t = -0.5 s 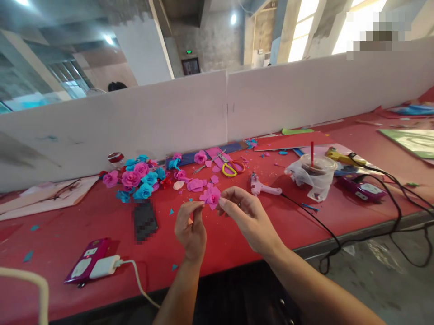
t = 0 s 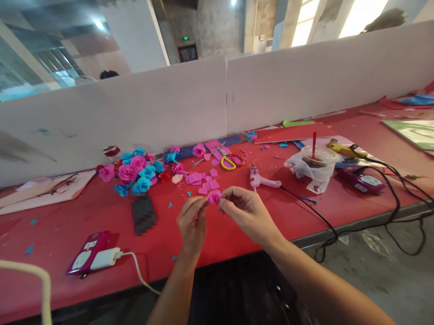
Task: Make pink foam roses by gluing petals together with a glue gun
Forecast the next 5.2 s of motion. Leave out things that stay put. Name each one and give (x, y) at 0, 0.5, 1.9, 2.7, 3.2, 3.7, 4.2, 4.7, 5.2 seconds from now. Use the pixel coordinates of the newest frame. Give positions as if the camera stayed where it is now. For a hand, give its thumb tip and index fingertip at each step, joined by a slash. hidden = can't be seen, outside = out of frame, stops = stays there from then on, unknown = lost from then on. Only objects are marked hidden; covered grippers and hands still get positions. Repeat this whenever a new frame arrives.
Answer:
pink foam rose on a thin stick: (214, 197) (210, 205) (153, 164) (161, 174) (175, 188) (176, 191) (219, 189) (225, 191) (223, 191)
pink foam petal: (214, 199) (214, 199) (214, 199) (214, 199) (207, 200) (202, 204) (231, 215) (229, 211) (230, 211)
pink hot glue gun: (259, 181) (259, 181) (259, 181) (259, 181) (259, 181) (259, 181) (257, 179) (271, 186) (252, 208)
left hand: (206, 204)/(210, 201) (201, 207)/(206, 206) (172, 181)/(171, 180) (176, 185)/(175, 184) (201, 203)/(200, 204) (199, 207)/(196, 210) (225, 215)/(223, 215) (225, 211)/(223, 210) (225, 211)/(222, 209)
right hand: (219, 201)/(220, 206) (221, 194)/(221, 208) (202, 179)/(198, 179) (197, 166)/(200, 167) (203, 206)/(205, 199) unknown

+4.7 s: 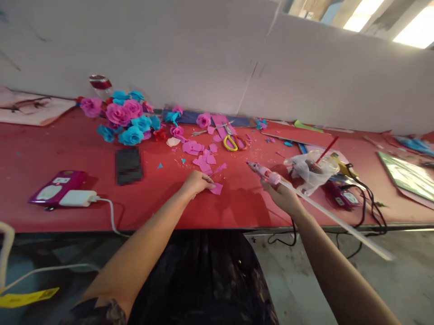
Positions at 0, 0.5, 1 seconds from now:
pink hot glue gun: (269, 176) (244, 191) (243, 189)
right hand: (263, 182)/(262, 184) (241, 198)/(240, 200) (240, 196)/(238, 195)

